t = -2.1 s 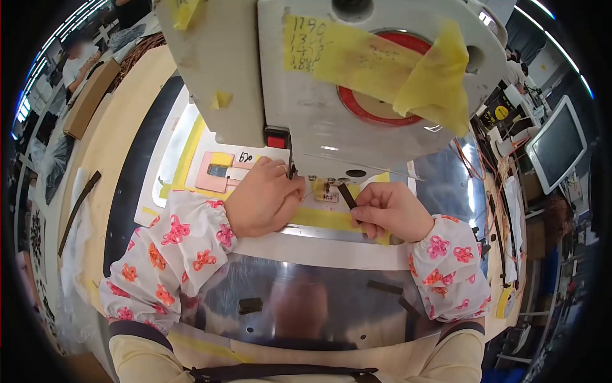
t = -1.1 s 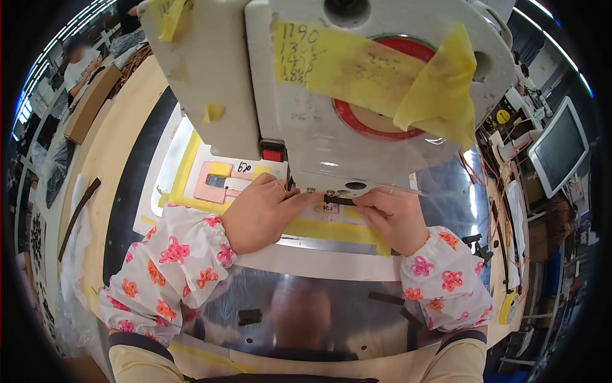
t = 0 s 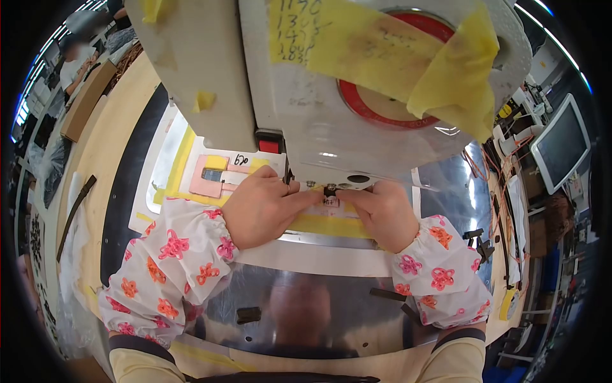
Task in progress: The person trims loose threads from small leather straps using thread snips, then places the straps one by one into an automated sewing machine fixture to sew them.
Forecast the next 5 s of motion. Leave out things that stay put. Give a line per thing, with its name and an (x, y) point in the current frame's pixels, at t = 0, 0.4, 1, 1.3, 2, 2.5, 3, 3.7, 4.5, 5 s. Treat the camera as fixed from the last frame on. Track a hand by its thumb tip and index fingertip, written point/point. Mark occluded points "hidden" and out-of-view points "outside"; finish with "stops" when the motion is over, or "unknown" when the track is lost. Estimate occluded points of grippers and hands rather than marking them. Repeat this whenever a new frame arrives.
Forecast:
short dark leather strap: (330, 192) (328, 192) (329, 191) (328, 191) (328, 186) (328, 187) (328, 190) (302, 186) hidden hidden
short dark leather strap: (387, 294) (387, 294) (387, 294) (387, 294) (387, 294) (387, 294) (387, 294) (387, 294) (362, 293) (337, 205)
left hand: (299, 205)/(315, 196) (297, 207)/(317, 196) (295, 204)/(316, 189) (291, 203)/(315, 185) (288, 197)/(310, 183) (288, 195)/(308, 184) (290, 197)/(311, 185) (247, 184)/(259, 177) (307, 196)/(302, 183) (289, 198)/(303, 184)
right hand: (356, 208)/(342, 195) (351, 205)/(338, 194) (352, 206)/(341, 196) (352, 207)/(343, 196) (350, 200)/(338, 191) (353, 199)/(337, 192) (354, 205)/(340, 196) (359, 228)/(360, 219) (374, 296)/(370, 289) (351, 218)/(345, 212)

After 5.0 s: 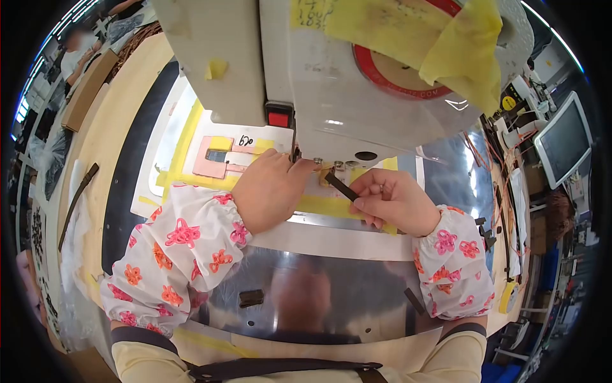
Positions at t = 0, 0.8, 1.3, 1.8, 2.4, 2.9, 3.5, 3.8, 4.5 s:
short dark leather strap: (343, 188) (346, 174) (345, 175) (343, 173) (334, 172) (340, 172) (334, 173) (333, 173) (333, 168)
left hand: (294, 180)/(309, 166) (297, 184)/(318, 173) (299, 184)/(320, 172) (305, 184)/(329, 169) (300, 183)/(317, 170) (304, 184)/(327, 169) (298, 182)/(323, 170) (299, 181)/(317, 167) (293, 180)/(313, 165)
right hand: (358, 200)/(351, 194) (373, 182)/(367, 177) (371, 182)/(365, 178) (359, 179)/(353, 173) (357, 185)/(342, 176) (360, 184)/(350, 173) stops

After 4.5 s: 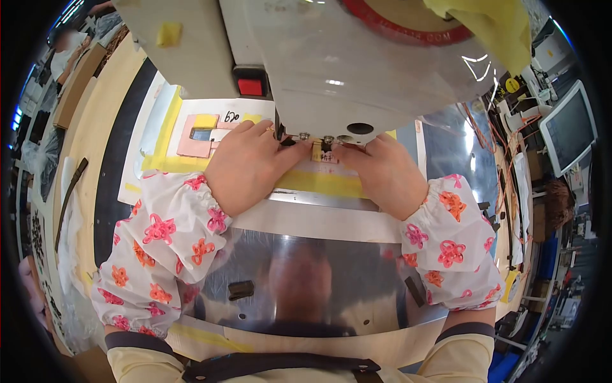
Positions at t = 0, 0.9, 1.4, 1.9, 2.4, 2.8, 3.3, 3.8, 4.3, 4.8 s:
short dark leather strap: (327, 146) (327, 146) (331, 149) (268, 150) (306, 150) hidden hidden hidden hidden hidden
short dark leather strap: (414, 291) (414, 291) (414, 291) (414, 291) (405, 297) (344, 156) (340, 154) (338, 153) (329, 151) (326, 150)
left hand: (283, 160)/(304, 143) (284, 156)/(306, 140) (297, 159)/(305, 144) (226, 150)/(227, 141) (303, 159)/(306, 140) (283, 159)/(292, 143) (278, 160)/(294, 146) (295, 163)/(325, 150) (285, 162)/(307, 146) (290, 164)/(314, 151)
right hand: (353, 165)/(342, 154) (357, 162)/(341, 152) (352, 161)/(345, 154) (427, 259)/(436, 247) (419, 301)/(424, 295) (370, 163)/(374, 158) (370, 166)/(362, 157) (357, 157)/(350, 151) (356, 164)/(345, 156) (349, 164)/(338, 155)

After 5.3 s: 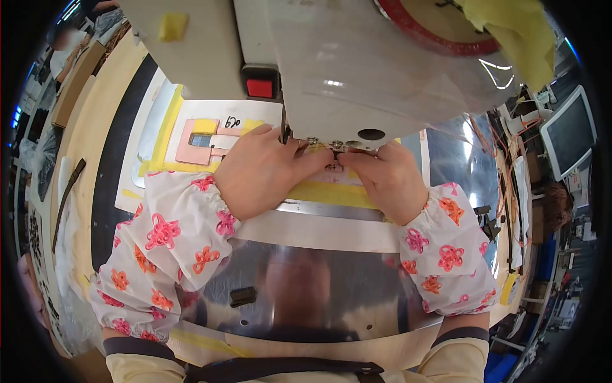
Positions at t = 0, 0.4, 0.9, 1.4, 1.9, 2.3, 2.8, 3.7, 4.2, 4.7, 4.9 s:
short dark leather strap: (336, 155) (333, 155) (332, 149) (331, 149) (329, 150) (330, 153) (330, 160) (308, 152) (297, 148) stops
folded dark leather loop: (243, 296) (243, 296) (243, 296) (243, 296) (243, 296) (243, 296) (243, 296) (243, 296) (249, 288) (225, 160) (229, 167)
left hand: (300, 166)/(322, 154) (292, 166)/(316, 146) (287, 161)/(314, 143) (284, 160)/(312, 141) (280, 160)/(309, 144) (284, 163)/(313, 146) (272, 176)/(288, 165) (250, 177)/(264, 149) (239, 292)/(247, 276) (229, 170)/(230, 145) (230, 175)/(232, 149)
right hand: (360, 169)/(348, 160) (358, 170)/(348, 163) (355, 165)/(345, 156) (355, 163)/(344, 156) (354, 164)/(344, 157) (355, 166)/(343, 157) (346, 173)/(346, 169) (453, 249)/(458, 236) (489, 213)/(488, 204) (484, 209)/(484, 200) (483, 206)/(486, 199)

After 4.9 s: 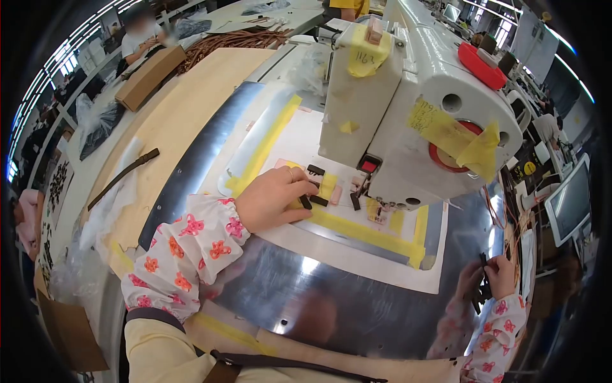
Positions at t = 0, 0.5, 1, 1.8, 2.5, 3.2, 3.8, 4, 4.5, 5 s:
short dark leather strap: (356, 201) (356, 201) (337, 179) hidden hidden hidden hidden hidden hidden hidden
short dark leather strap: (484, 261) (485, 249) (386, 220) (389, 216) (387, 213) stops
left hand: (306, 208)/(313, 190) (310, 173)/(310, 165) (308, 173)/(315, 158) (339, 207)/(352, 196) (356, 215)/(377, 210) (354, 216)/(374, 210) (349, 212)/(365, 209) (349, 213)/(364, 209) (354, 216)/(377, 209) (350, 215)/(371, 210)
right hand: (488, 270)/(491, 264) (485, 261)/(489, 259) (400, 235)/(404, 230) (410, 227)/(408, 224) (394, 219)/(392, 213) (393, 223)/(388, 212) stops

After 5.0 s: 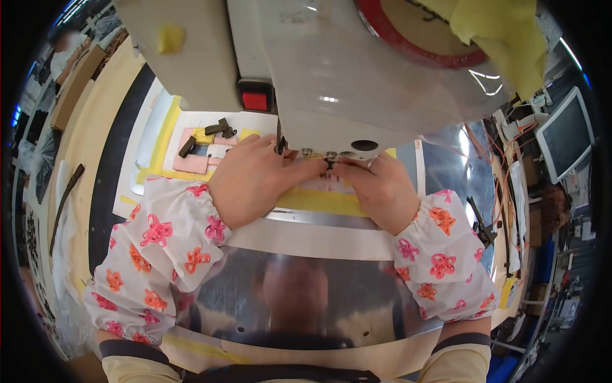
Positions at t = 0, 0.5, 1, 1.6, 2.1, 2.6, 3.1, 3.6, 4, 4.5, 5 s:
short dark leather strap: hidden hidden hidden hidden hidden (476, 204) (467, 187) (337, 169) (339, 166) (335, 166) (329, 164)
left hand: (287, 177)/(314, 165) (285, 170)/(309, 155) (282, 169)/(307, 157) (283, 166)/(305, 155) (282, 161)/(291, 153) (228, 140)/(232, 134) (291, 165)/(304, 154) (291, 164)/(295, 151) (281, 169)/(299, 151) (294, 175)/(319, 163) (293, 174)/(312, 163)
right hand: (351, 181)/(341, 170) (349, 178)/(341, 165) (353, 181)/(342, 167) (352, 176)/(343, 165) (345, 175)/(340, 163) (478, 211)/(482, 207) (473, 197)/(474, 192) (364, 182)/(365, 178) (369, 178)/(361, 172) (352, 171)/(346, 163) (354, 179)/(341, 169)

